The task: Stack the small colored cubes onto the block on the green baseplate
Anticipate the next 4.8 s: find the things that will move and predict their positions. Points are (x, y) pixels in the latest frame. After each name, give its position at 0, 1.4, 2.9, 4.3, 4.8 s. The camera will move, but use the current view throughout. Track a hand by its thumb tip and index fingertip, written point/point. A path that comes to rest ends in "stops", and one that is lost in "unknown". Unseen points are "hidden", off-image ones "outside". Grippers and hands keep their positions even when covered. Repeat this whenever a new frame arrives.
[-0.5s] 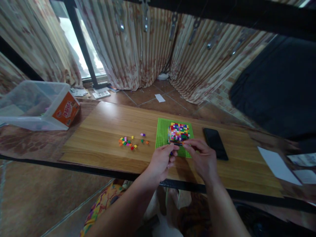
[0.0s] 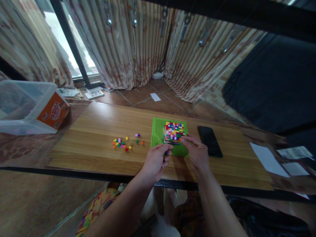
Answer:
left hand: (170, 146)/(173, 148) (152, 135)/(165, 136) (174, 143)/(171, 149) (171, 143)/(168, 149) (171, 143)/(169, 149)
right hand: (181, 139)/(182, 138) (165, 157)/(163, 153) (184, 143)/(183, 143) (186, 137)/(184, 138) (182, 134)/(184, 139)

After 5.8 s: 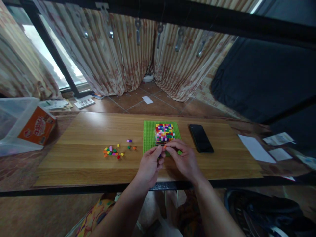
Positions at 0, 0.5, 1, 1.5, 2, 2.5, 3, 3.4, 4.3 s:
small orange cube: (164, 148) (173, 135) (173, 134) hidden hidden hidden hidden hidden hidden
left hand: (165, 146)/(164, 151) (164, 146)/(163, 149) (165, 147)/(164, 150) (153, 143)/(162, 144) (150, 140)/(162, 141) (151, 141)/(163, 141) (157, 147)/(161, 147) stops
right hand: (168, 146)/(165, 148) (174, 136)/(172, 137) (172, 134)/(175, 135) (175, 133)/(176, 135) (164, 156)/(162, 152) (164, 152)/(161, 154) (177, 134)/(175, 137) (175, 133)/(174, 136) (173, 131)/(174, 137)

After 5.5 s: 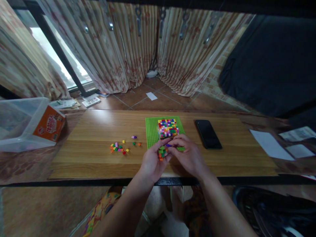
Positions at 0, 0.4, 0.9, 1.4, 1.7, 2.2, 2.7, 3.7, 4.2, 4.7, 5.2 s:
handful of small colored cubes: (162, 152) (162, 156) hidden hidden hidden hidden hidden hidden (161, 157) stops
small dark purple cube: (167, 145) (169, 143) (171, 147) (168, 146) (168, 146) (168, 147) (169, 146) (169, 145) (179, 131) (177, 131) (177, 130)
left hand: (163, 141)/(169, 139) (169, 143)/(168, 144) (174, 146)/(172, 150) (171, 144)/(168, 149) (170, 145)/(168, 149) (170, 145)/(168, 150) (170, 145)/(169, 150) (170, 142)/(170, 148) (167, 144)/(169, 147) (168, 145)/(169, 147) (169, 146)/(170, 148)
right hand: (169, 147)/(166, 146) (169, 146)/(167, 142) (173, 144)/(171, 146) (180, 133)/(178, 132) (178, 132)/(177, 132) (178, 131)/(177, 131) (178, 131)/(178, 132) (171, 144)/(169, 146) (181, 132)/(180, 133) (179, 131)/(178, 130) (178, 131)/(179, 130)

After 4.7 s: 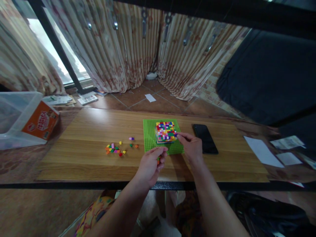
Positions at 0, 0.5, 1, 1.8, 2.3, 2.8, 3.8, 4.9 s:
handful of small colored cubes: (159, 161) (159, 162) (157, 158) (158, 154) hidden hidden hidden hidden
left hand: (166, 149)/(167, 151) (167, 150)/(168, 151) (159, 143)/(166, 147) (149, 136)/(164, 141) (167, 147)/(166, 148) (168, 147)/(166, 151) stops
right hand: (177, 135)/(176, 134) (176, 135)/(177, 134) (180, 133)/(180, 132) (162, 160)/(158, 155) (170, 144)/(168, 146) (170, 145)/(168, 150) (176, 137)/(175, 137) (174, 136)/(178, 137)

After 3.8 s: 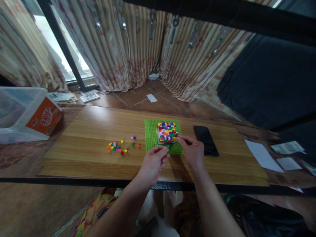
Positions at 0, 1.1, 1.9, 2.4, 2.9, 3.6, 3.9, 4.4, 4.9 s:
small dark green cube: (168, 147) (167, 147) (171, 148) (179, 138) (176, 138) hidden hidden hidden hidden
small lime green cube: hidden hidden hidden (169, 149) (168, 149) (169, 149) (164, 145) (151, 134) (157, 131)
left hand: (170, 148)/(167, 152) (170, 149)/(166, 153) (175, 150)/(171, 153) (172, 148)/(169, 151) (171, 148)/(168, 150) (173, 149)/(168, 150) (167, 146)/(163, 146) (154, 136)/(150, 138) (161, 132)/(158, 133)
right hand: (177, 138)/(176, 137) (176, 137)/(179, 138) (172, 148)/(171, 153) (181, 137)/(179, 139) (177, 137)/(179, 139) (177, 136)/(180, 138) (188, 128)/(186, 130) (164, 130)/(162, 128) (160, 130)/(156, 132)

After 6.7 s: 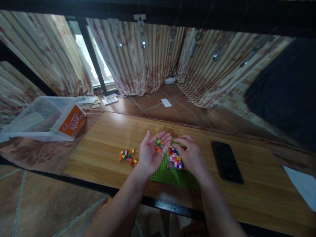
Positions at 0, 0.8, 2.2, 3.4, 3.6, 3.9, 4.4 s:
handful of small colored cubes: (159, 145) (164, 152) hidden (114, 147) (115, 147) (117, 152) (92, 156)
left hand: (150, 130)/(163, 132) (155, 133)/(168, 137) (172, 146)/(169, 146) (115, 135)/(115, 135) (114, 137)/(114, 136) (113, 141)/(116, 141) (94, 144)/(89, 146)
right hand: (175, 143)/(171, 143) (181, 143)/(177, 142) (172, 146)/(172, 144) (149, 151)/(146, 153) (144, 149)/(142, 151) (134, 148)/(131, 149) (125, 160)/(135, 143)

